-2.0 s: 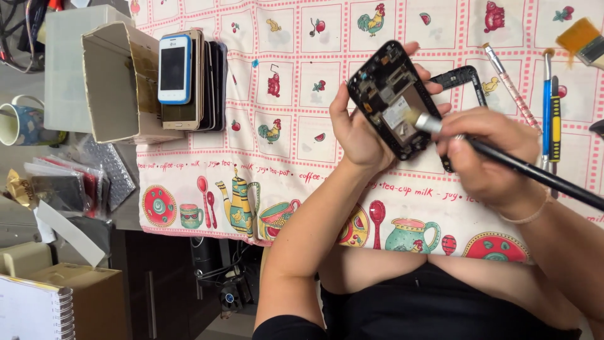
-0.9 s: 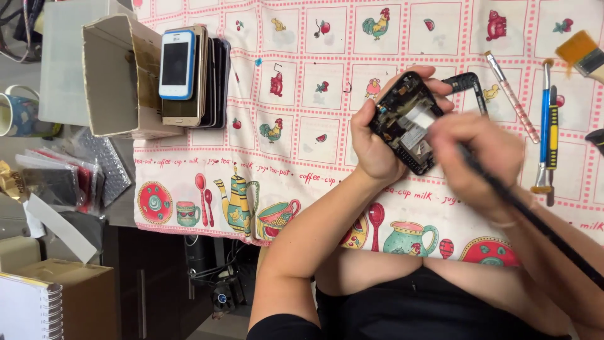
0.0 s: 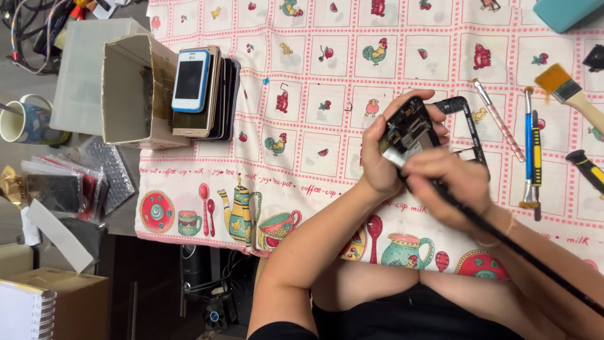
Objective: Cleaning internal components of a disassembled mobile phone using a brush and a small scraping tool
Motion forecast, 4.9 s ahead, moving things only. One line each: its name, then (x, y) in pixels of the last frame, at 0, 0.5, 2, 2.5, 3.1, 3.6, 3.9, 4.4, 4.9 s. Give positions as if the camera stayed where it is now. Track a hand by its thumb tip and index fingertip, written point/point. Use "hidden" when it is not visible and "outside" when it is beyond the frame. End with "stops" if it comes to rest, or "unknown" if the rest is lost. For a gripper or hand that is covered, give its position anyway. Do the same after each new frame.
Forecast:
opened black phone body: (415, 137) (419, 145) (389, 125) (371, 117) (363, 116) (365, 120) stops
long black-handled brush: (495, 233) (511, 198) (517, 188) (514, 203) (499, 209) (509, 208) (507, 200) (490, 235) (497, 198)
left hand: (378, 118)/(430, 94) (390, 115)/(444, 97) (336, 94)/(393, 73) (313, 95)/(361, 65) (307, 90)/(352, 65) (311, 95)/(355, 68) (313, 94)/(357, 67) (306, 96)/(350, 67) (306, 102)/(352, 64)
right hand: (410, 177)/(410, 172) (459, 130)/(462, 128) (453, 147)/(443, 147) (451, 154)/(437, 155) (436, 158)/(426, 154) (441, 152)/(431, 153) (447, 150)/(437, 149) (408, 181)/(400, 177) (448, 129)/(438, 120)

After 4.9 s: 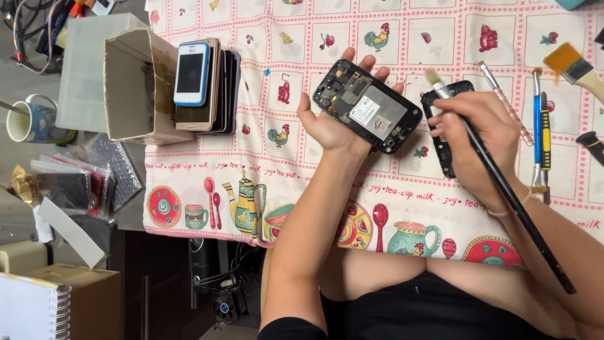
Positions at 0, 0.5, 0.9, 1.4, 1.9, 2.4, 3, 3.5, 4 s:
opened black phone body: (367, 106) (370, 101) (386, 90) (393, 91) (415, 90) (420, 97) (420, 101) (416, 90) (408, 81)
long black-handled brush: (500, 181) (481, 186) (461, 199) (517, 179) (514, 175) (510, 177) (504, 182) (491, 185) (485, 193)
left hand: (305, 91)/(351, 51) (315, 87)/(368, 52) (352, 90)/(403, 48) (356, 72)/(400, 71) (386, 78)/(416, 56) (382, 86)/(429, 82) (346, 73)/(424, 76) (329, 75)/(411, 60) (363, 83)/(390, 46)
right hand: (449, 113)/(439, 104) (413, 141)/(423, 114) (417, 137)/(428, 115) (463, 123)/(465, 108) (461, 115)/(458, 90) (454, 114)/(461, 101) (447, 119)/(447, 108) (432, 126)/(429, 116) (416, 156)/(406, 148)

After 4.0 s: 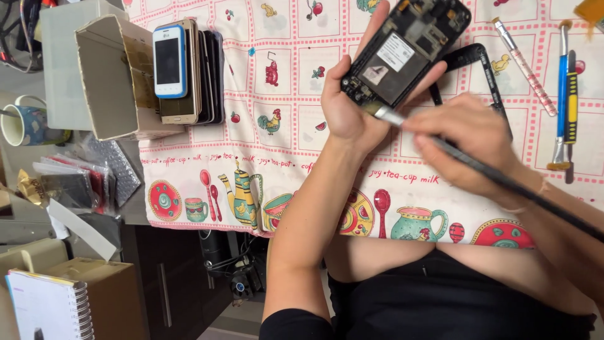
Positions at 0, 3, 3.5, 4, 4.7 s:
opened black phone body: (406, 49) (364, 46) (362, 41) (359, 40) (259, 34)
long black-handled brush: (495, 176) hidden hidden hidden outside
black plastic phone midframe: (469, 87) (469, 87) (469, 87) (469, 87) (456, 86)
left hand: (349, 57)/(384, 6) (311, 48)/(342, 14) (298, 50)/(347, 6) (307, 50)/(331, 9) (263, 65)/(240, 67)

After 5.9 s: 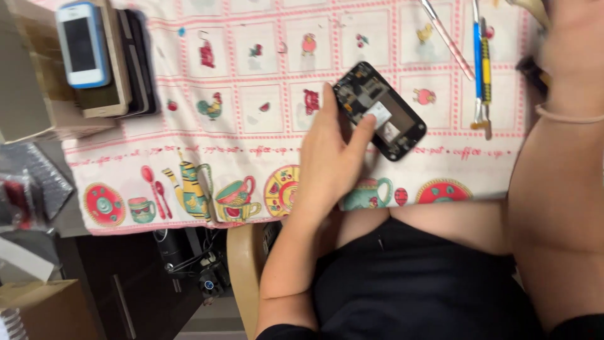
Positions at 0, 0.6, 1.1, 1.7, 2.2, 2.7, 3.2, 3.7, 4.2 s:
black plastic phone midframe: hidden (392, 92) (255, 60) (223, 47) (376, 25) (291, 46) (280, 43) (283, 47) (286, 50)
small pink patterned brush: (447, 38) (447, 38) (462, 48) (489, 28) (482, 32) (473, 38) (422, 75) (401, 101) (422, 79)
left hand: (373, 120)/(326, 87) (318, 58)/(387, 16) (178, 56)/(235, 17) (251, 52)/(202, 32) (327, 83)/(338, 11) (248, 50)/outside (239, 60)/outside (245, 67)/(316, 18) (248, 70)/(319, 20)
right hand: outside (380, 131)/(426, 76) (476, 73)/(481, 67) (548, 7)/(520, 27) (399, 59)/(406, 72) (522, 12)/outside (415, 67)/(402, 58) (396, 97)/(388, 86) (403, 74)/(398, 68)

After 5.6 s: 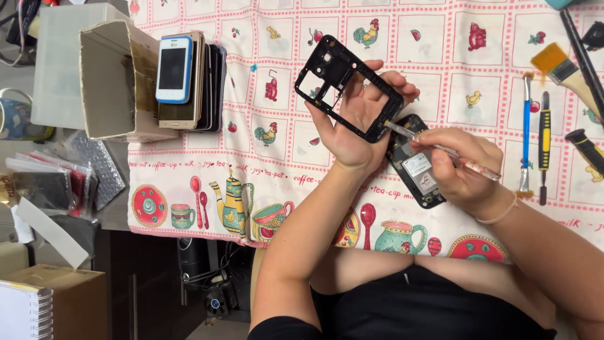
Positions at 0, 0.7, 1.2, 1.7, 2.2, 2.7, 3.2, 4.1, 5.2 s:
black plastic phone midframe: (349, 89) (356, 90) (357, 91) (363, 93) (363, 96) (363, 96) (368, 96) (350, 95) (362, 97)
small pink patterned brush: (445, 152) (470, 142) (470, 142) (468, 141) (464, 143) (459, 152) (457, 158) (462, 156) (451, 157)
left hand: (309, 100)/(378, 67) (313, 98)/(393, 69) (316, 100)/(400, 71) (320, 103)/(404, 76) (320, 105)/(403, 79) (322, 107)/(401, 81) (328, 107)/(408, 82) (308, 105)/(385, 72) (321, 106)/(402, 79)
right hand: (440, 146)/(425, 139) (456, 135)/(440, 131) (454, 135)/(439, 131) (454, 136)/(440, 130) (452, 138)/(439, 132) (446, 147)/(433, 142) (449, 150)/(433, 146) (458, 145)/(441, 141) (442, 149)/(427, 145)

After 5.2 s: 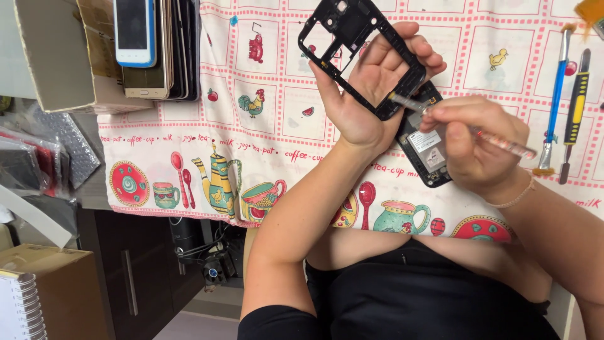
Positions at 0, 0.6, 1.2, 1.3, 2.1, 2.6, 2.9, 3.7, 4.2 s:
small pink patterned brush: (464, 127) (478, 117) (453, 142) (449, 145) (479, 112) (491, 100) (489, 103) (455, 141) (451, 144)
right hand: (455, 117)/(437, 112) (462, 110)/(444, 109) (441, 135)/(427, 129) (441, 136)/(426, 129) (467, 107)/(451, 102) (482, 90)/(470, 83) (479, 97)/(469, 86) (448, 131)/(431, 127) (443, 138)/(427, 133)

